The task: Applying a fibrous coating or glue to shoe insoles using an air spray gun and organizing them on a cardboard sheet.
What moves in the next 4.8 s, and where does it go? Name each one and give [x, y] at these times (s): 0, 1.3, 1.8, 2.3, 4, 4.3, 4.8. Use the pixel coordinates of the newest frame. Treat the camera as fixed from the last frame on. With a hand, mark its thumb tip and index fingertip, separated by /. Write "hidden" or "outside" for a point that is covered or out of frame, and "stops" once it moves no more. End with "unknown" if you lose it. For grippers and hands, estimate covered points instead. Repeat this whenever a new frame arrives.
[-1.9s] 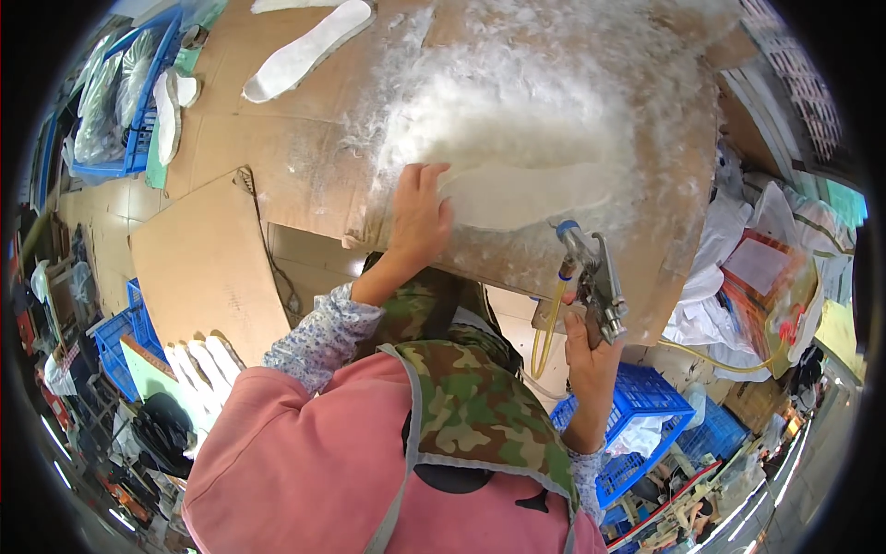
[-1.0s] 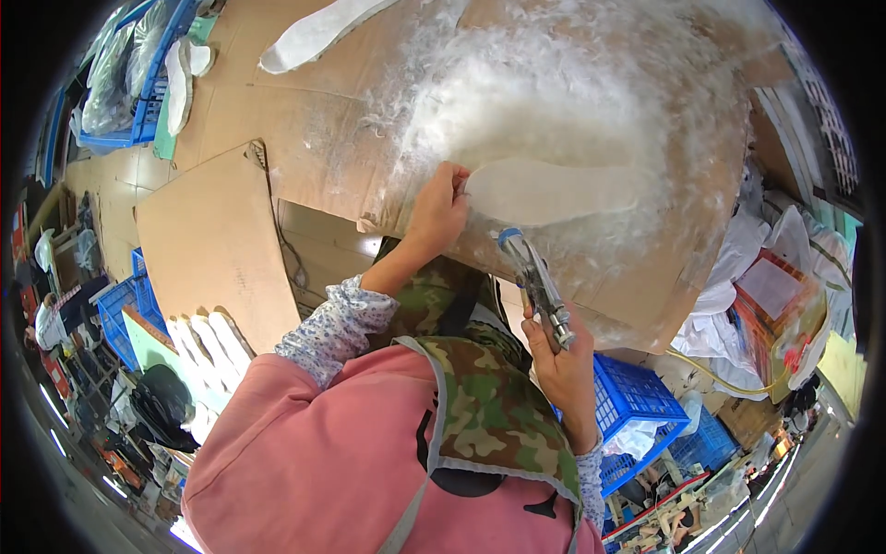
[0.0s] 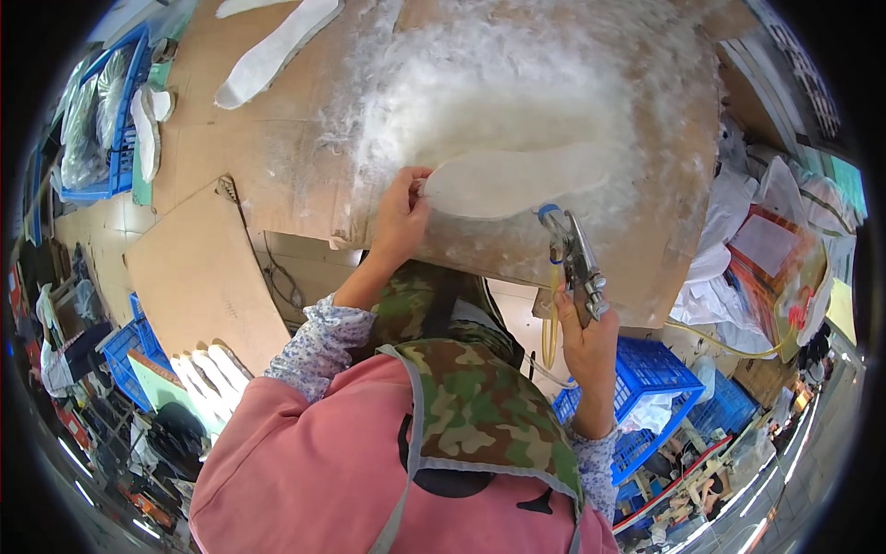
metal air spray gun: [576, 260] [604, 249] [547, 268] [555, 266] [531, 201] [547, 260] [550, 271]
white insole: [515, 180] [510, 178] [513, 178] [516, 175] [270, 362] stops
white insole: [277, 51] [277, 51] [277, 51] [277, 51] [277, 51] [287, 45] outside
left hand: [424, 200]/[430, 176] [423, 200]/[427, 180] [424, 200]/[428, 180] [427, 198]/[429, 178] [230, 361]/[212, 350] [243, 102]/[231, 93] outside
right hand: [560, 294]/[568, 280] [586, 282]/[594, 275] [539, 305]/[549, 287] [544, 305]/[553, 288] [542, 256]/[542, 230] [530, 298]/[531, 279] [526, 300]/[528, 283]

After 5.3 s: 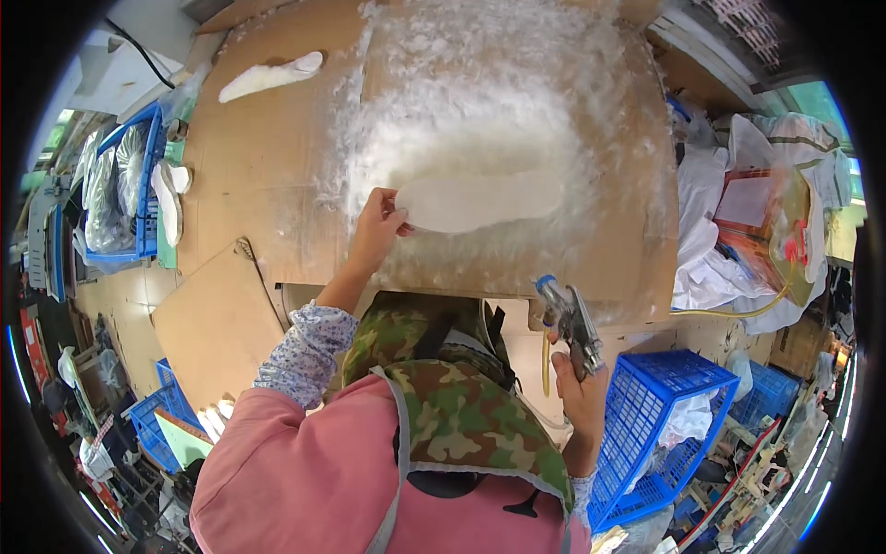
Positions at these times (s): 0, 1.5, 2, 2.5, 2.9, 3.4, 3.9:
metal air spray gun: [572, 325] [597, 322] [577, 304] [565, 304] [569, 323] [487, 282] [459, 277]
left hand: [404, 209]/[403, 198] [513, 205]/[513, 200] [368, 190]/[370, 194] [496, 219]/[502, 217] [500, 202]/[502, 199] [390, 211]/[386, 202] [399, 213]/[398, 203]
right hand: [557, 354]/[558, 336] [577, 352]/[580, 337] [561, 340]/[563, 321] [545, 337]/[547, 318] [547, 354]/[553, 338] [482, 320]/[489, 291] [456, 313]/[465, 289]

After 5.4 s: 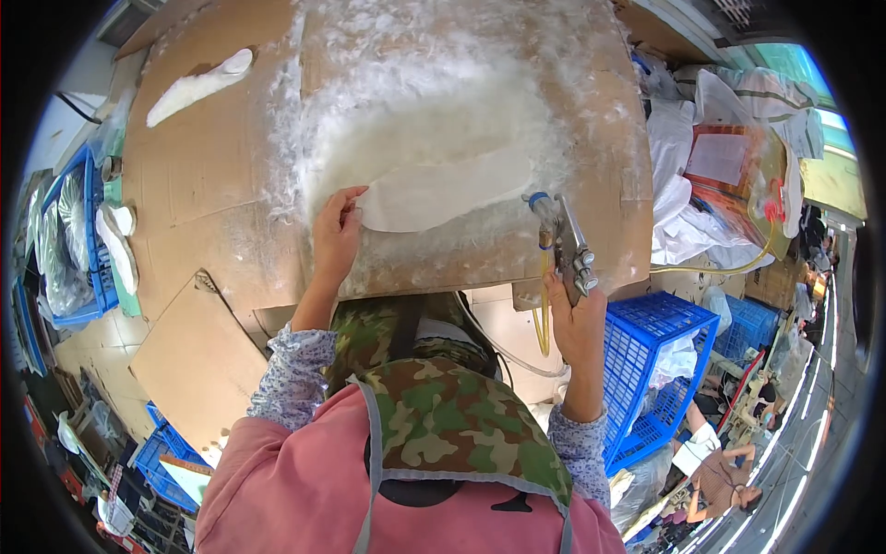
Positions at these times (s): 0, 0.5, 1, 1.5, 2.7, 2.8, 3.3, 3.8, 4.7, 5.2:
metal air spray gun: [565, 242] [548, 246] [458, 277] [574, 238] [455, 236] [454, 242] [490, 233] [517, 282] [629, 303] [669, 263]
white insole: [443, 190] [445, 190] [444, 189] [453, 189] [292, 390] [296, 395] [294, 423] stops
white insole: [199, 86] [199, 86] [199, 86] [199, 86] [199, 86] [199, 86] [199, 86] [218, 83] [514, 160] [505, 235]
left hand: [356, 213]/[361, 193] [356, 213]/[360, 196] [359, 211]/[362, 195] [372, 211]/[379, 193] [333, 441]/[328, 443] [341, 447]/[337, 451] [288, 432]/[277, 424] [209, 97]/[213, 69] [491, 181]/[527, 153] [470, 279]/[486, 253]
right hand: [549, 277]/[557, 267] [538, 280]/[546, 273] [463, 316]/[470, 288] [557, 275]/[562, 262] [488, 279]/[472, 242] [484, 284]/[467, 245] [506, 275]/[501, 256] [505, 319]/[509, 298] [613, 335]/[612, 319] [659, 288]/[652, 283]

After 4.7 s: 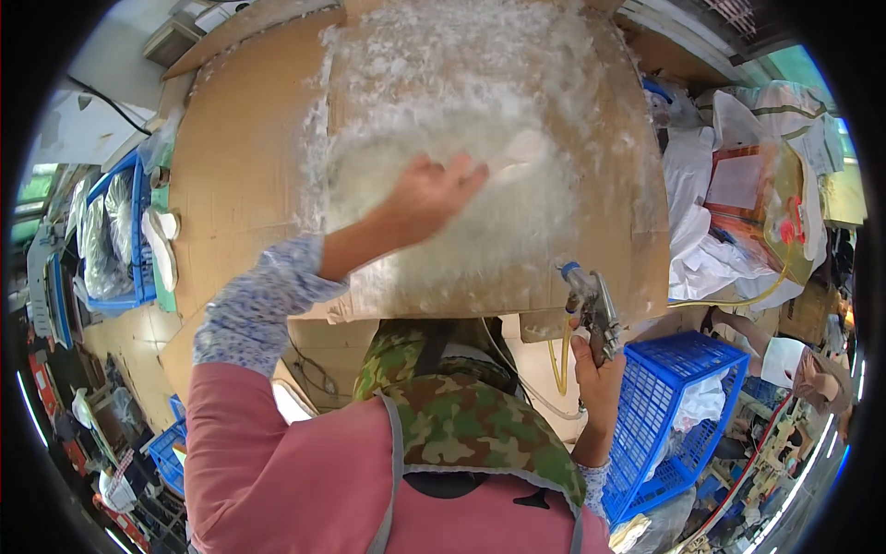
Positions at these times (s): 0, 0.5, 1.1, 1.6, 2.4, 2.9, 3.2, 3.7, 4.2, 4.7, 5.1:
metal air spray gun: [592, 307] [648, 274] [629, 265] [626, 284] [623, 296] [606, 280] [563, 276] [498, 322] [512, 330] [548, 335] [570, 319]
white insole: [471, 173] [481, 245] stops
left hand: [449, 191]/[478, 166] [444, 281]/[457, 258] [476, 293]/[489, 262] [436, 271]/[445, 237] [530, 273]/[562, 245] [449, 260]/[441, 216] [399, 270]/[386, 235] [421, 268]/[421, 234] [433, 269]/[419, 220] [522, 276]/[550, 252] [521, 278]/[550, 257]
right hand: [575, 339]/[576, 324] [637, 299]/[632, 295] [620, 288]/[615, 286] [613, 305]/[608, 310] [612, 323]/[607, 323] [584, 281]/[583, 296] [559, 314]/[562, 319] [497, 357]/[503, 331] [508, 361]/[517, 336] [539, 366]/[548, 345] [556, 347]/[563, 339]

